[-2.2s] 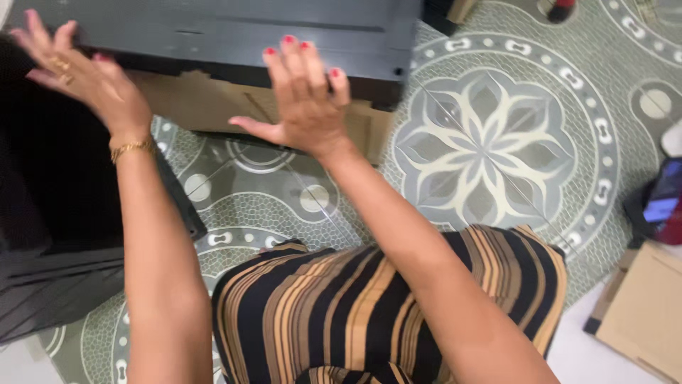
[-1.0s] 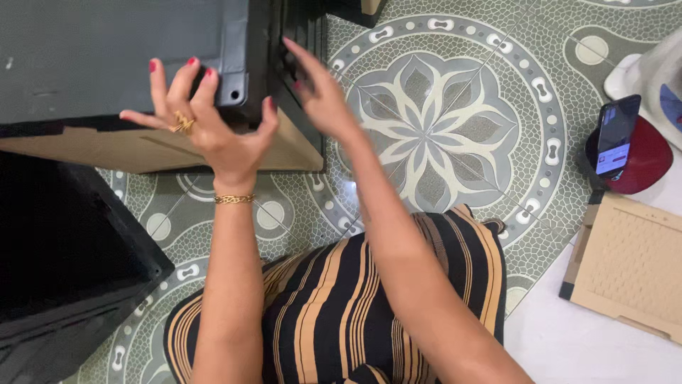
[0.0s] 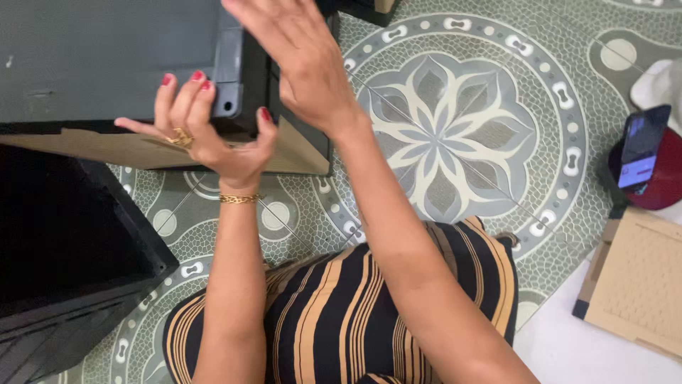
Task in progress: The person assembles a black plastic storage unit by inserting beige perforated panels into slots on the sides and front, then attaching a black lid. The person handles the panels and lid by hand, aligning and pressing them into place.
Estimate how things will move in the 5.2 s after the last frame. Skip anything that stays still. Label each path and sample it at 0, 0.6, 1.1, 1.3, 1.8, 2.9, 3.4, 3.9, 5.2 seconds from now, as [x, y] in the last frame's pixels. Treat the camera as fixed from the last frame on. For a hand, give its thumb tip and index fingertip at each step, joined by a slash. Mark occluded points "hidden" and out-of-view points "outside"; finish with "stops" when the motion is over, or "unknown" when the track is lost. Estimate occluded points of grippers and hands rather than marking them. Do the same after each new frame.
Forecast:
black plastic lid: [107, 55] [93, 75] [97, 83] [106, 85] [121, 98] [118, 98] [120, 98] [110, 94] [85, 85]
beige panel with black corners: [282, 151] [282, 151] [282, 151] [282, 151] [251, 146] [187, 151] stops
left hand: [264, 110]/[215, 89] [279, 111]/[224, 91] [275, 122]/[228, 87] [259, 122]/[227, 87] [253, 112]/[219, 80] [262, 112]/[191, 80] [261, 111]/[204, 75] [253, 106]/[211, 72] [249, 109]/[200, 74]
right hand: [281, 53]/[250, 10] [289, 53]/[248, 15] [297, 116]/[302, 91] [295, 151]/[305, 114] [286, 137]/[305, 119] unknown

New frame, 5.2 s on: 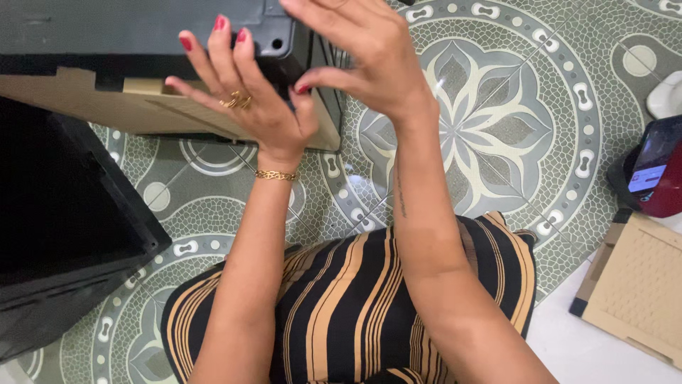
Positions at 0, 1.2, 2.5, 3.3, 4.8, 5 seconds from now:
black plastic lid: [128, 28] [76, 47] [70, 82] [101, 86] hidden hidden
beige panel with black corners: [234, 117] [243, 137] [261, 147] [213, 132] [221, 132] [223, 132]
left hand: [293, 79]/[246, 34] [233, 110]/[187, 49] [249, 130]/[186, 53] [211, 83]/[138, 46] [179, 91]/[133, 59] [183, 91]/[128, 64]
right hand: [302, 89]/[295, 3] [253, 124]/[282, 87] [309, 128]/[299, 87] [280, 139]/[291, 109] [264, 143]/[274, 111] [264, 144]/[275, 114]

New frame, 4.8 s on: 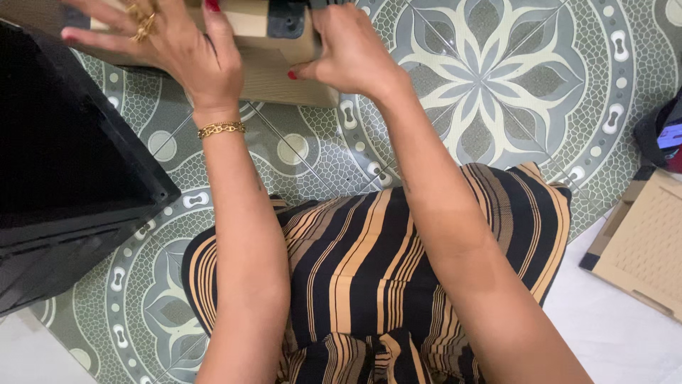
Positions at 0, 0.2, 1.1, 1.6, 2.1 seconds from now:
beige panel with black corners: [250, 62] [253, 62] [258, 63] [269, 62] [292, 59]
left hand: [204, 10]/outside [207, 12]/outside [220, 15]/outside [269, 21]/outside [291, 8]/outside
right hand: [295, 78]/[307, 42] [295, 79]/[308, 45] [300, 76]/[317, 33] [296, 62]/[324, 42] [331, 60]/[337, 34]

